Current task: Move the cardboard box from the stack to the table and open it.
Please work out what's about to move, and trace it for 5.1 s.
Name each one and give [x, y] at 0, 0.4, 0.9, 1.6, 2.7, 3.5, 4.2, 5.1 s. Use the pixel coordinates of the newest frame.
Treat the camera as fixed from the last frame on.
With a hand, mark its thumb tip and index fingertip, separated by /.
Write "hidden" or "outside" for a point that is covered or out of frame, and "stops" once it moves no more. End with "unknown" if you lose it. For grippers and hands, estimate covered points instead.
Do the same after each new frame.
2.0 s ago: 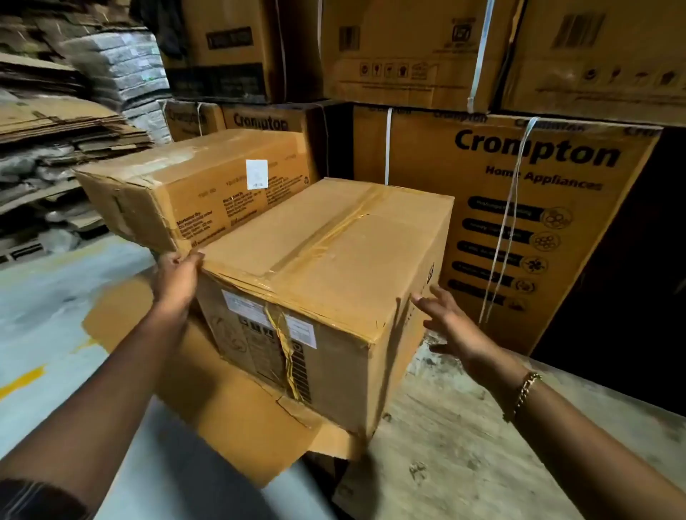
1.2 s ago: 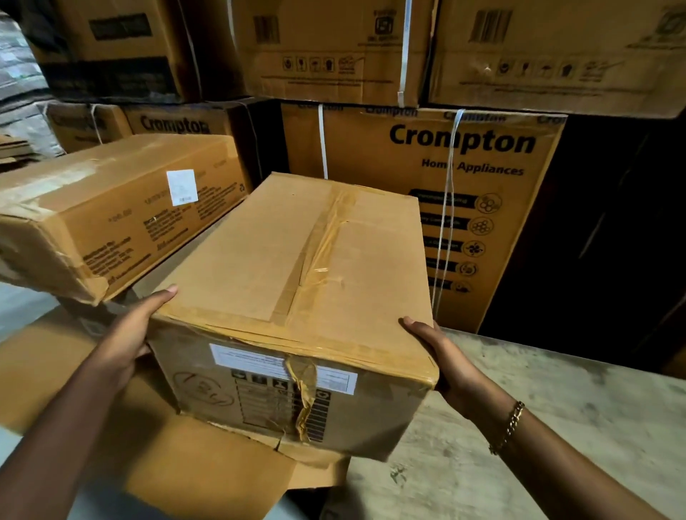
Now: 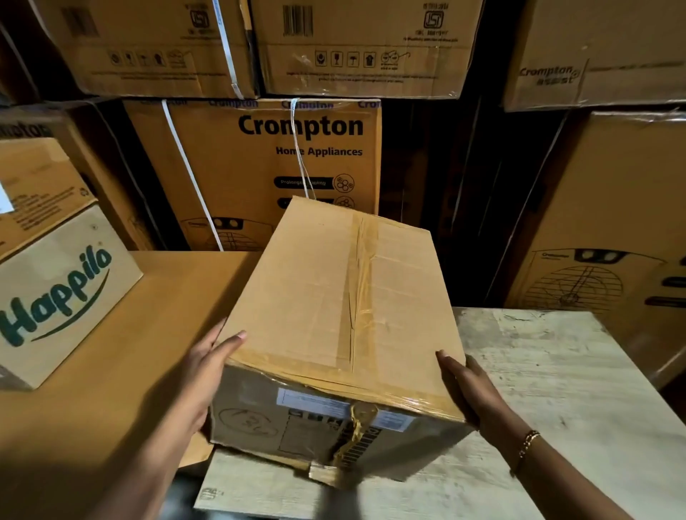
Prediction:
large tan Portronics cardboard box: [343, 335] [320, 327] [376, 339] [368, 342] [491, 380] [475, 361] [489, 372] [502, 426]
left hand: [248, 330]/[229, 310] [350, 300]/[327, 255] [515, 394]/[472, 335] [270, 327]/[288, 322] [621, 505]/[597, 414] [474, 374]/[442, 336] [467, 371]/[442, 336] [383, 443]/[370, 361]
right hand: [438, 355]/[438, 356] [432, 386]/[418, 401] [505, 334]/[466, 337] [452, 345]/[448, 347] [677, 413]/[623, 411] [588, 456]/[607, 375] outside outside/[642, 436]

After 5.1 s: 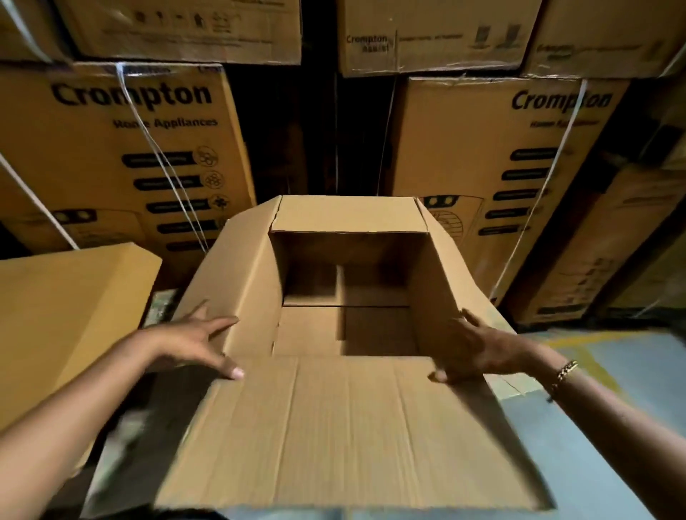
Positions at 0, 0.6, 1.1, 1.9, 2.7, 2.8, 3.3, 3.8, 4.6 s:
large tan Portronics cardboard box: [345, 338] [359, 333] [357, 333] [488, 334] [543, 334] [530, 331] [507, 307] [487, 272] [517, 307]
left hand: [241, 378]/[238, 318] [284, 405]/[248, 335] [259, 342]/[245, 340] [408, 370]/[394, 370] [475, 363]/[444, 351] [460, 342]/[433, 323] [430, 314]/[411, 291] [429, 311]/[404, 284] [445, 312]/[411, 298]
right hand: [440, 378]/[447, 320] [454, 385]/[456, 318] [458, 332]/[460, 324] [592, 319]/[576, 305] [639, 327]/[632, 290] [610, 307]/[605, 266] [498, 243]/[504, 208] [480, 196]/[479, 180] [604, 296]/[595, 265]

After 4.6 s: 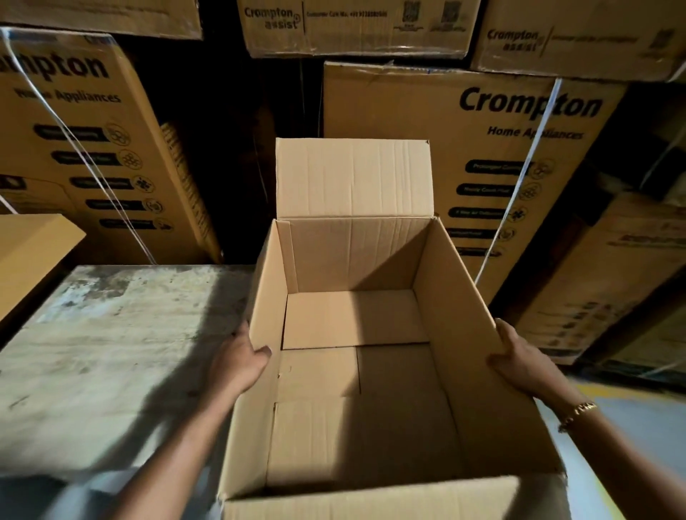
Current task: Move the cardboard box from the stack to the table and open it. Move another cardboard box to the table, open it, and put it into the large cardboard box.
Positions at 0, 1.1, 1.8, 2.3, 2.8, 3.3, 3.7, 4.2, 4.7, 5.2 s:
large tan Portronics cardboard box: [375, 354] [376, 380] [67, 302] stops
left hand: [269, 346]/[245, 321] [244, 411]/[208, 369] outside outside outside outside outside outside outside outside
right hand: [491, 360]/[498, 318] [496, 382]/[520, 334] [38, 339]/[81, 263] outside outside outside outside outside outside outside

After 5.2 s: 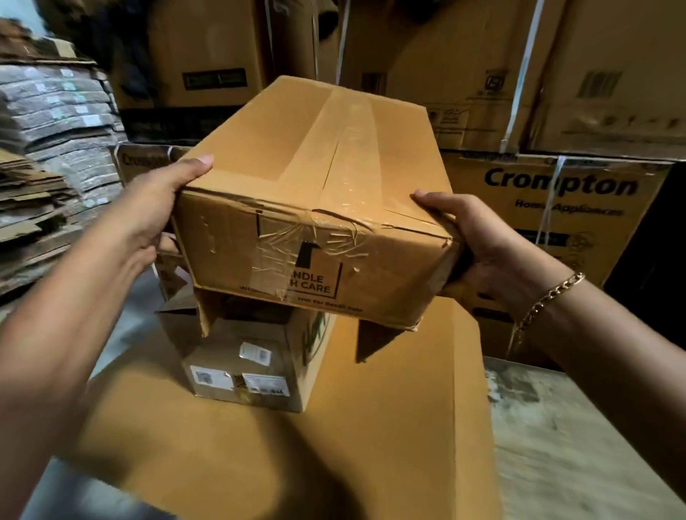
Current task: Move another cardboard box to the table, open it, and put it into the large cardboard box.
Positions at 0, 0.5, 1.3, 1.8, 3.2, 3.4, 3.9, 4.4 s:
small orange iced tea cardboard box: [319, 204] [566, 282] [618, 428] [627, 432] [615, 449] [603, 449] [614, 448] [664, 453]
left hand: [208, 154]/[213, 181] [512, 250]/[487, 267] [589, 414]/[526, 413] [579, 421]/[536, 405] outside [592, 420]/[513, 396] outside outside
right hand: [413, 198]/[405, 226] outside outside outside outside outside outside outside

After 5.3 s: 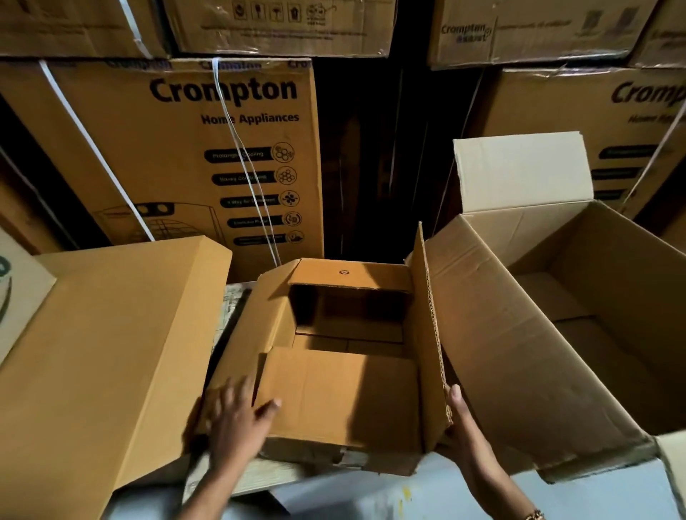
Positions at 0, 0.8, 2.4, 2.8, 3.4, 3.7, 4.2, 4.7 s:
small orange iced tea cardboard box: [341, 359] [343, 359] hidden hidden hidden outside outside outside
left hand: [278, 396]/[244, 377] [305, 465]/[307, 440] unknown
right hand: [447, 370]/[430, 373] [430, 368]/[423, 369] unknown

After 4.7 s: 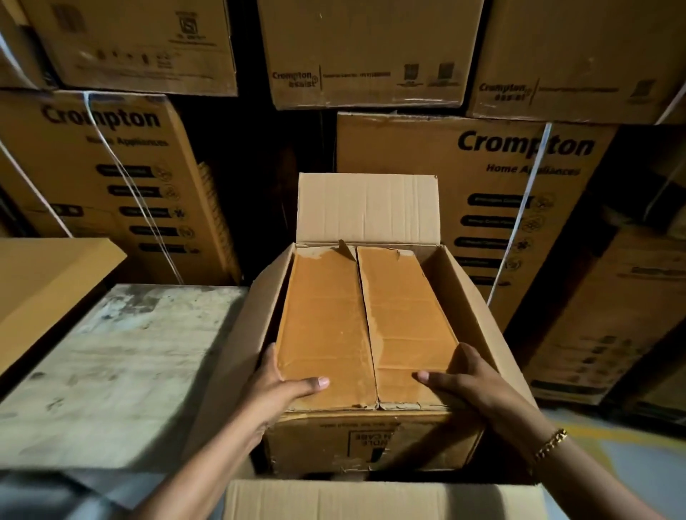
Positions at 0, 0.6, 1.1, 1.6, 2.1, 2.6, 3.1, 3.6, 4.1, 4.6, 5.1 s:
small orange iced tea cardboard box: [370, 354] [363, 373] [361, 371] [360, 369] [359, 370] [359, 373] [359, 369] [364, 373] [370, 374] [370, 371] [369, 365]
left hand: [335, 385]/[279, 336] [335, 422]/[284, 386] [352, 399]/[325, 358] [343, 371]/[324, 332] [260, 380]/[257, 337] [253, 385]/[246, 343] [259, 362]/[248, 347] [266, 376]/[254, 361] [289, 400]/[276, 393] [266, 397]/[260, 377] [288, 363]/[270, 336]
right hand: [421, 373]/[451, 341] [407, 427]/[439, 393] [372, 372]/[403, 337] [375, 366]/[379, 325] [495, 376]/[485, 348] [408, 409]/[411, 391] [434, 430]/[425, 411] [441, 449]/[438, 417] [451, 453]/[437, 431] [458, 431]/[437, 412] [432, 359]/[429, 352]

